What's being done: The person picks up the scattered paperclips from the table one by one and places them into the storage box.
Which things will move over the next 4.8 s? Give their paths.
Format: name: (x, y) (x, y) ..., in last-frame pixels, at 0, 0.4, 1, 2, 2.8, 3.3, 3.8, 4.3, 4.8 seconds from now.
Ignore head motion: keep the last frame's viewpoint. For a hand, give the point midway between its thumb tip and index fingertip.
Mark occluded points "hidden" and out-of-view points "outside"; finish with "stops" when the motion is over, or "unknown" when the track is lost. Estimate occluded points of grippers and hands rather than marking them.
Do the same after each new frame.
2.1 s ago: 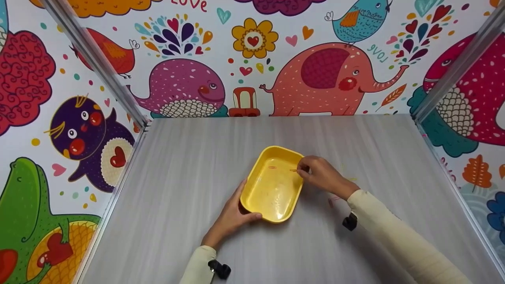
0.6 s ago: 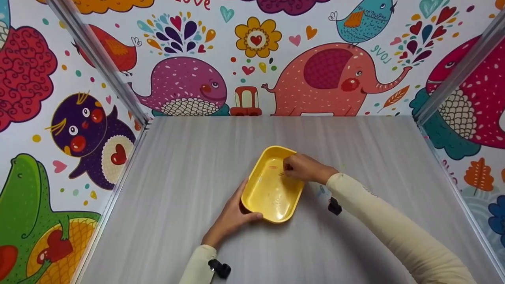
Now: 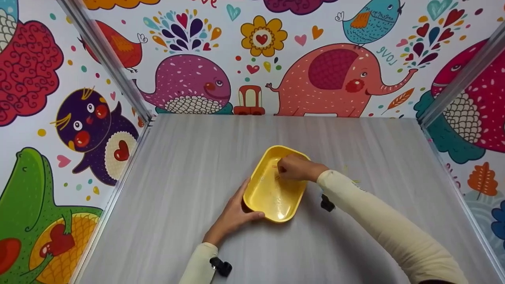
right hand: (280, 178) (276, 178) (274, 176) (276, 172) (306, 164) (323, 167) (335, 171) (343, 172) (345, 173)

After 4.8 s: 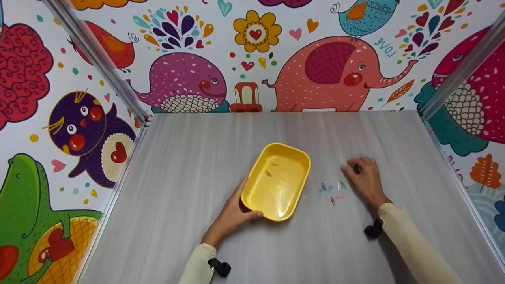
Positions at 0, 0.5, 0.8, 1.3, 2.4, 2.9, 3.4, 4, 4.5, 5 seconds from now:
yellow paperclip: (344, 163) (345, 164) (345, 163) (345, 162) (335, 162) (327, 163) (318, 165) (308, 169) (302, 172) (295, 175)
right hand: (345, 169) (346, 170) (346, 169) (347, 168) (337, 169) (329, 169) (320, 172) (309, 176) (303, 178) (296, 180)

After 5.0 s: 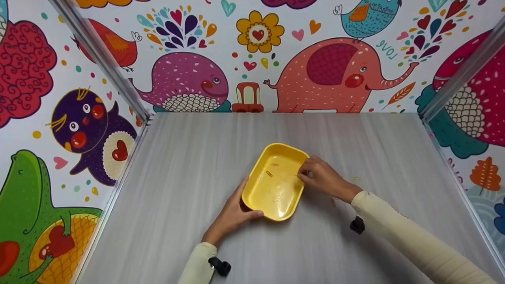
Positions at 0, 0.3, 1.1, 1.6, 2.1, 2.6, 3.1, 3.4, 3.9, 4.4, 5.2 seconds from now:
yellow paperclip: (296, 175) (291, 176) (280, 184) (278, 186) (278, 187) stops
right hand: (297, 180) (291, 181) (281, 187) (278, 189) (277, 188) (278, 186) (292, 177) (299, 180) (313, 183) (331, 185) (349, 183)

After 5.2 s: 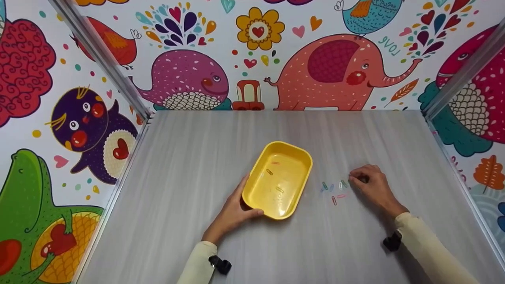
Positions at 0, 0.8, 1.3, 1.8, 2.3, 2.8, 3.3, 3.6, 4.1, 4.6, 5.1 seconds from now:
yellow paperclip: (357, 177) (357, 177) (357, 177) (357, 176) (358, 175) (358, 174) (354, 174) (348, 173) (334, 175) (324, 177) (315, 176)
right hand: (350, 181) (361, 179) (361, 180) (360, 180) (361, 181) (363, 181) (358, 180) (351, 179) (337, 182) (328, 183) (318, 182)

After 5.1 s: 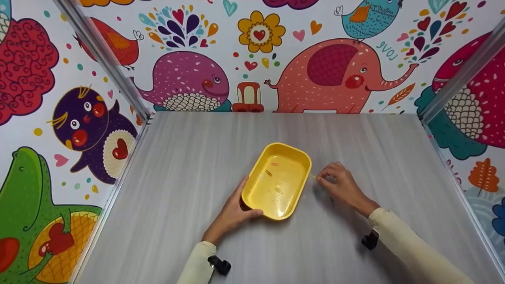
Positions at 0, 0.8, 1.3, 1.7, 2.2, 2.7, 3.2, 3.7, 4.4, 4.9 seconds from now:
yellow paperclip: (314, 177) (317, 170) (309, 171) (302, 174) (295, 175) (291, 175) (286, 179) (283, 181) (286, 184) (290, 186)
right hand: (316, 183) (319, 177) (309, 178) (303, 180) (296, 180) (292, 181) (287, 183) (282, 184) (284, 184) (292, 183)

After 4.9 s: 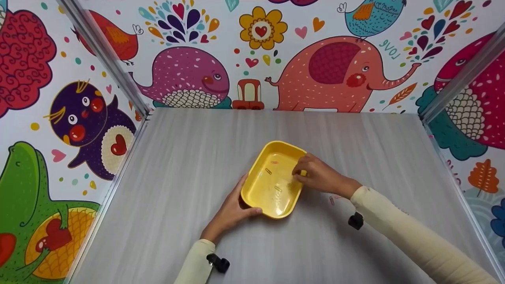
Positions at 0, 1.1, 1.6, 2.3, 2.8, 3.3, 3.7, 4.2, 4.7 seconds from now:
right hand: (292, 182) (319, 193) (326, 198) (332, 198) (337, 199) stops

